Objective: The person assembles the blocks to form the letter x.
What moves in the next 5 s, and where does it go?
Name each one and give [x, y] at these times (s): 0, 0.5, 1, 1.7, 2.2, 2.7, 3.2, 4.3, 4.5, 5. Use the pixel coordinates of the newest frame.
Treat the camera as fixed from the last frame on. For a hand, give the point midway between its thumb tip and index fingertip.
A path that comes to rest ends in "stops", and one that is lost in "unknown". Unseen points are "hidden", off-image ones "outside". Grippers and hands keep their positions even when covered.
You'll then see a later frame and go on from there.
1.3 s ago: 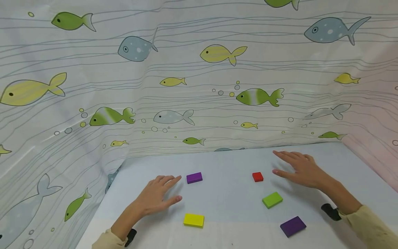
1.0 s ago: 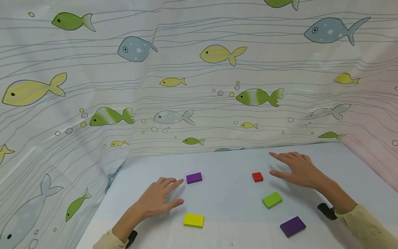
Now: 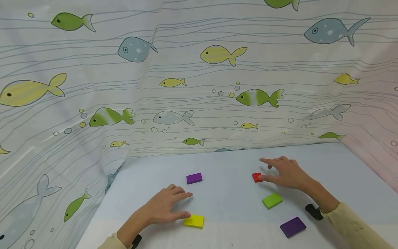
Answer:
small red square block: [257, 177] [257, 177] [257, 177] [257, 177] [257, 177] [257, 176] [257, 177] [244, 185] [241, 188] [235, 197]
left hand: [187, 206] [189, 211] [190, 217] [189, 222] stops
right hand: [258, 170] [256, 173] [255, 177] [254, 181] [253, 180] [252, 180] [252, 181] [238, 188] [235, 192] [229, 201]

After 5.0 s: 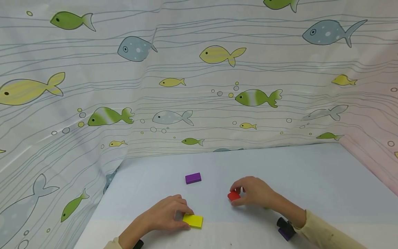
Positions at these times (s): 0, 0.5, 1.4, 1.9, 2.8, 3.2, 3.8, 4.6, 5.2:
small red square block: [234, 196] [230, 202] stops
yellow rectangular block: [193, 221] [193, 222] [194, 221] [198, 220] [211, 208] [215, 207] [218, 209] stops
left hand: [188, 224] [188, 224] [189, 224] [193, 222] [206, 211] [211, 212] [214, 214] [215, 216] [219, 206]
right hand: [228, 200] [224, 205] stops

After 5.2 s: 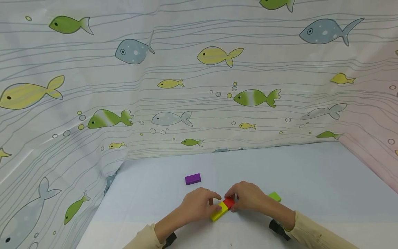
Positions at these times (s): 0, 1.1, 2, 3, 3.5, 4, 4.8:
right hand: [225, 207] [224, 206] [237, 197] [264, 209] [276, 219] [283, 225] [289, 229]

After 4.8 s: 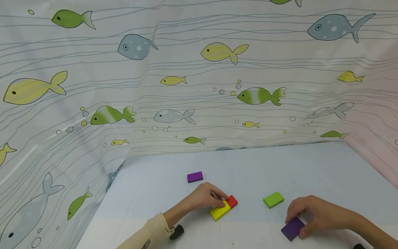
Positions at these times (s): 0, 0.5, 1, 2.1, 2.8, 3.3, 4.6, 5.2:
dark purple rectangular block: [292, 229] [292, 228] [292, 229] [279, 220] [261, 212] [253, 209] [247, 210] [245, 211]
right hand: [293, 230] [293, 230] [292, 230] [279, 222] [259, 215] [249, 212] [242, 214] [241, 216]

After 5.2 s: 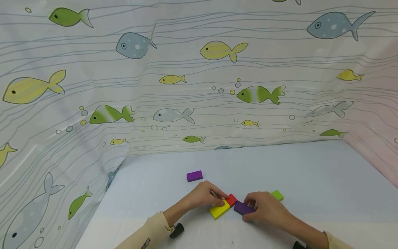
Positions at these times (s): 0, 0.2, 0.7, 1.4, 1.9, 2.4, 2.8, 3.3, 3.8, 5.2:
right hand: [240, 215] [240, 215] [249, 219] [245, 219] [242, 220] [245, 217] [251, 211] [255, 208] [258, 206] [268, 202]

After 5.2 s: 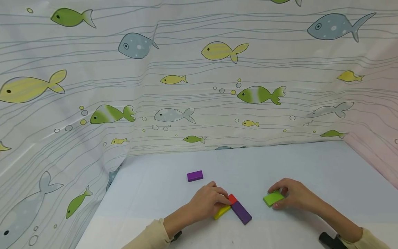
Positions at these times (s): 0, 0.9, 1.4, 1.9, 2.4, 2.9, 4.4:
lime green rectangular block: [273, 199] [272, 198] [267, 195] [259, 201] [260, 200] [258, 198] [242, 191]
right hand: [269, 202] [268, 201] [263, 197] [254, 197] [256, 203] [255, 203] [239, 195]

